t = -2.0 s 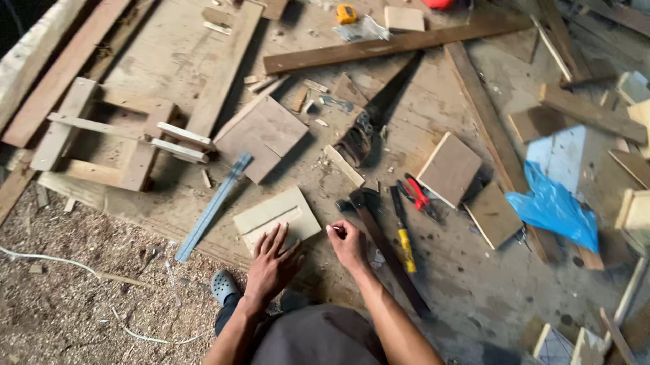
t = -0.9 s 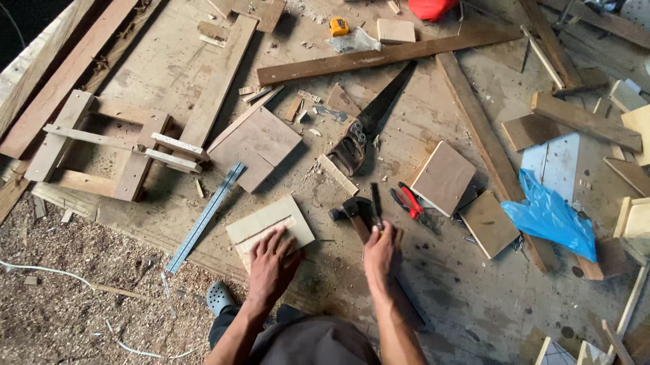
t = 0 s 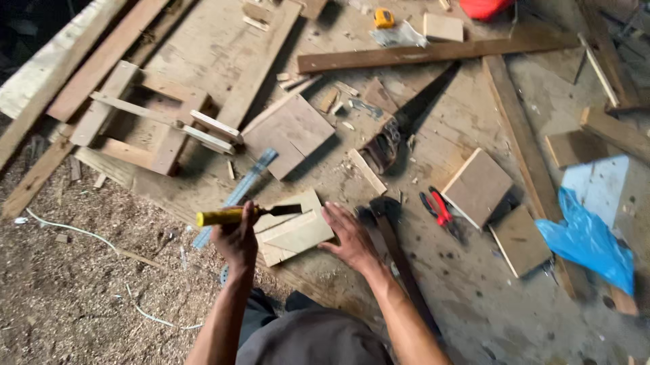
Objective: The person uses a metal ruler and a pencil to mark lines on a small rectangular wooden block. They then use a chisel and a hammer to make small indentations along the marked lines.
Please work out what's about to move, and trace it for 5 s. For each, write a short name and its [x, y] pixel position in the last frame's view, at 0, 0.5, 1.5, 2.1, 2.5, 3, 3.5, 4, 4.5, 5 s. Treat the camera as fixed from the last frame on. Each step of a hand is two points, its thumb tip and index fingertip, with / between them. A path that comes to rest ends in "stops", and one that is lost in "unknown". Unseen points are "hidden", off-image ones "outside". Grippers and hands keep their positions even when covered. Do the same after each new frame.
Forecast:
yellow-handled chisel: [249, 213] [261, 220] [274, 221] [273, 221] [280, 220] [297, 202] [337, 202] [354, 201] [355, 196] [354, 183]
small pale grooved wooden block: [289, 227] [286, 218] [287, 216] [288, 216] [288, 215] [288, 215] [291, 213] [289, 215] [289, 214] [308, 245]
left hand: [252, 205]/[247, 206] [269, 212]/[260, 213] [286, 213]/[277, 214] [285, 212]/[276, 213] [300, 215]/[283, 208] [322, 197]/[309, 206] [344, 200]/[342, 208] [295, 220]/[284, 199] [297, 243]/[277, 210] [314, 267]/[289, 224]
right hand: [321, 247]/[324, 209] [306, 243]/[318, 204] [306, 242]/[317, 204] [305, 243]/[317, 204] [306, 242]/[317, 204] [306, 239]/[313, 201] [321, 228]/[320, 216] [317, 214]/[319, 222] [318, 214]/[320, 225] [326, 216]/[331, 215]

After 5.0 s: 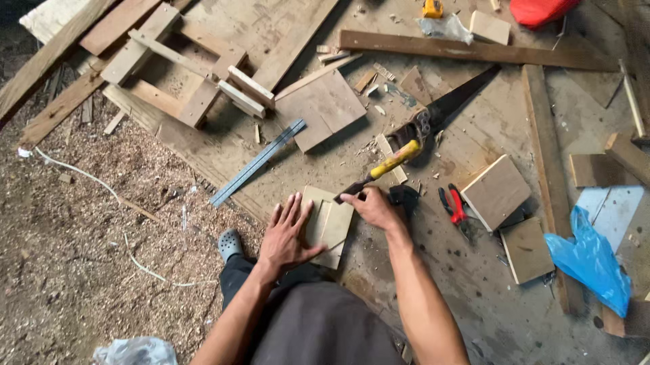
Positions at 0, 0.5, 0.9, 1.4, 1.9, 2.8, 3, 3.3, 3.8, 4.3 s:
yellow-handled chisel: [378, 171] [363, 160] [352, 159] [350, 155] [351, 152] [347, 155] [345, 150] [349, 152] [340, 157] [341, 163]
small pale grooved wooden block: [321, 225] [330, 213] [330, 215] [330, 213] [329, 214] stops
left hand: [326, 246]/[308, 200] [337, 243]/[310, 192] [337, 245]/[311, 193] [338, 244]/[310, 193] [337, 244]/[310, 193] [333, 231]/[309, 190] [340, 166]/[322, 143] [376, 130]/[367, 139] [359, 137]/[350, 151] [356, 145]/[353, 150]
right hand: [344, 199]/[348, 199] [345, 193]/[353, 195] [339, 192]/[347, 192] [338, 190]/[344, 192] [339, 190]/[345, 192] [337, 190]/[340, 189] [336, 189]/[339, 187] [338, 190]/[337, 185] [400, 202]/[415, 205] [397, 237]/[411, 238]

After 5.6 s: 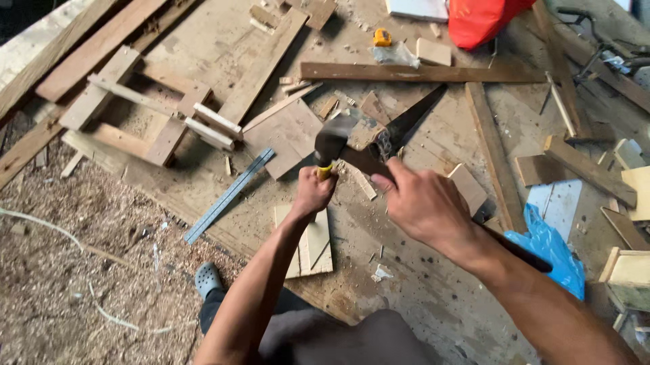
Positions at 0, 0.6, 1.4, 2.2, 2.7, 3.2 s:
yellow-handled chisel: [320, 188] [322, 192] [327, 197] [329, 206] [318, 188] [313, 173]
claw hammer with dark wooden handle: [427, 198] [455, 188] [444, 214] [426, 229] [397, 233] [377, 284]
left hand: [337, 171]/[332, 187] [337, 174]/[331, 187] [341, 180]/[336, 188] [343, 192]/[342, 196] [335, 183]/[329, 190] [324, 146]/[317, 155]
right hand: [378, 177]/[390, 176] [411, 161]/[424, 164] [411, 184]/[425, 182] [400, 201]/[416, 201] [385, 224]/[392, 232] [360, 280]/[365, 284]

